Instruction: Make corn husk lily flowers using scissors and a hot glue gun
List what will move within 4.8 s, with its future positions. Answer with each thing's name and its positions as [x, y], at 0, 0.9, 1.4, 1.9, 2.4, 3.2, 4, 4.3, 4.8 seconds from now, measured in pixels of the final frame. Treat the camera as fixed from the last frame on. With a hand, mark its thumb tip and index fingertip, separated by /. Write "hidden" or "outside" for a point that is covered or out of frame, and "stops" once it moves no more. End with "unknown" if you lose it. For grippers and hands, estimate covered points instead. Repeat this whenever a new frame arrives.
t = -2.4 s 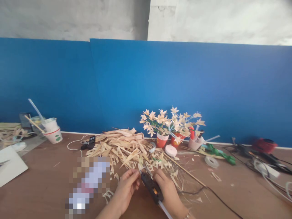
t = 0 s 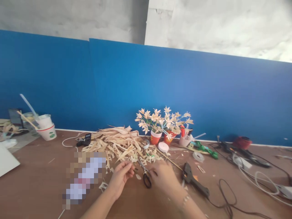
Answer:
left hand: [134, 164]/[132, 166] [134, 165]/[133, 166] [136, 166]/[136, 169] [137, 167]/[136, 170] [137, 169]/[135, 170] [136, 167]/[133, 171] [139, 169]/[136, 168] [139, 170]/[137, 169] [138, 168]/[137, 167]
right hand: [156, 171]/[155, 175] [146, 158]/[147, 160] [140, 166]/[140, 168] [140, 166]/[140, 168] [140, 166]/[140, 169] [142, 162]/[142, 170] [139, 166]/[143, 172] [138, 165]/[142, 172] [138, 164]/[141, 171]

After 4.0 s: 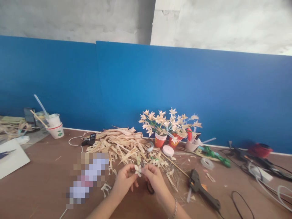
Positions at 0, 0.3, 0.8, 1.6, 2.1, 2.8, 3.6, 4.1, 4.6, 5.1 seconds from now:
left hand: [142, 173]/[139, 170] [142, 173]/[140, 172] [141, 171]/[139, 170] [138, 172]/[139, 173] [135, 172]/[138, 172] [138, 173]/[138, 175] [135, 172]/[138, 174] [139, 176]/[140, 180] stops
right hand: [142, 169]/[146, 176] [141, 168]/[144, 175] [141, 167]/[143, 174] [138, 170]/[143, 178] [136, 171]/[140, 180] [140, 171]/[143, 178] [135, 174]/[139, 182] [141, 169]/[143, 175] [143, 170]/[145, 172] [143, 176]/[142, 180]

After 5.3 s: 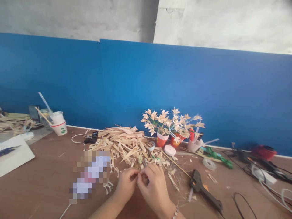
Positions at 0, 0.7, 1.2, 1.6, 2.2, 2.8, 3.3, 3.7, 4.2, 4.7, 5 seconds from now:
black-handled scissors: [151, 181] [151, 181] [151, 181] [151, 181] [151, 181] [151, 181] [151, 181] [150, 177] [151, 176] [157, 177] [148, 179]
corn husk lily flower: [140, 171] [139, 172] [146, 185] [146, 186] [141, 174] [141, 170] [141, 170] [137, 167] [138, 166] [133, 161] [129, 159]
left hand: [140, 175]/[143, 178] [140, 174]/[144, 175] [148, 184]/[146, 187] [149, 188]/[147, 189] [142, 173]/[142, 177] [141, 173]/[143, 176] [140, 173]/[142, 177] [135, 168]/[137, 169] [136, 168]/[137, 167] [132, 164]/[132, 163] [127, 161]/[126, 161]
right hand: [143, 175]/[142, 178] [143, 174]/[141, 176] [147, 177]/[143, 180] [148, 177]/[143, 179] [149, 177]/[143, 173] [145, 173]/[143, 176] [145, 174]/[143, 176] [158, 177]/[154, 176] [160, 182]/[153, 172] [156, 183]/[157, 175] [145, 183]/[146, 182]

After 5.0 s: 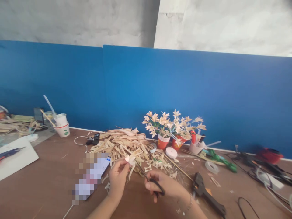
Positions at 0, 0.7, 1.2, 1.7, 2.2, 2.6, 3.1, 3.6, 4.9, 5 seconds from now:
black-handled scissors: [149, 180] [148, 180] [148, 180] [148, 180] [148, 179] [160, 184] [152, 187] [152, 186] [151, 192] [151, 192]
corn husk lily flower: [130, 161] [131, 161] [131, 161] [132, 161] [132, 161] [133, 161] [137, 167] [138, 174] [142, 182] [144, 177]
left hand: [128, 163]/[128, 163] [128, 163]/[128, 164] [129, 164]/[129, 164] [129, 164]/[130, 164] [130, 164]/[129, 164] [132, 165]/[131, 164] [139, 170]/[138, 172] [139, 177]/[138, 175] [143, 180]/[142, 181] [143, 176]/[142, 177]
right hand: [146, 185]/[148, 185] [143, 183]/[147, 184] [144, 184]/[147, 184] [144, 185]/[148, 185] [144, 185]/[148, 184] [154, 190]/[155, 185] [154, 200]/[154, 184] [156, 193]/[155, 190] [146, 177]/[145, 183] [147, 174]/[147, 180]

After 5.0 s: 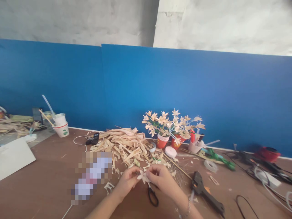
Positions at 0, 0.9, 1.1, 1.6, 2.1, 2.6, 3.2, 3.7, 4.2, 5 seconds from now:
black-handled scissors: [151, 191] [151, 191] [151, 191] [151, 191] [149, 185] [151, 181] [148, 181] [148, 184] [143, 190] [143, 190]
corn husk lily flower: [143, 176] [141, 176] [141, 175] [141, 176] [135, 166] [131, 161] [133, 164] [135, 165] [138, 173] [145, 174]
left hand: [142, 175]/[142, 176] [141, 175]/[142, 180] [142, 175]/[142, 180] [142, 176]/[143, 182] [138, 168]/[138, 170] [136, 164]/[136, 166] [137, 166]/[138, 164] [138, 168]/[139, 166] [138, 174]/[139, 175] [139, 177]/[140, 174]
right hand: [146, 174]/[147, 179] [145, 172]/[147, 178] [144, 172]/[147, 178] [144, 172]/[147, 177] [158, 190]/[155, 184] [159, 186]/[154, 181] [156, 188]/[153, 187] [155, 189]/[152, 190] [148, 207]/[144, 189] [149, 172]/[147, 172]

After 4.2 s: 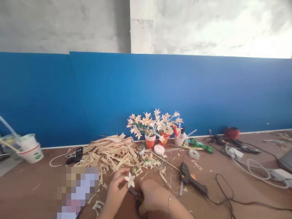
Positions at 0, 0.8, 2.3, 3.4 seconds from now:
corn husk lily flower: [130, 179] [137, 179] [156, 166] [148, 162]
left hand: [131, 181]/[132, 181] [132, 183]/[133, 180] [128, 177]/[127, 191] [130, 179]/[131, 173]
right hand: [144, 212]/[139, 194] [141, 176]/[140, 176] [162, 174]/[160, 173] [148, 159]/[148, 166]

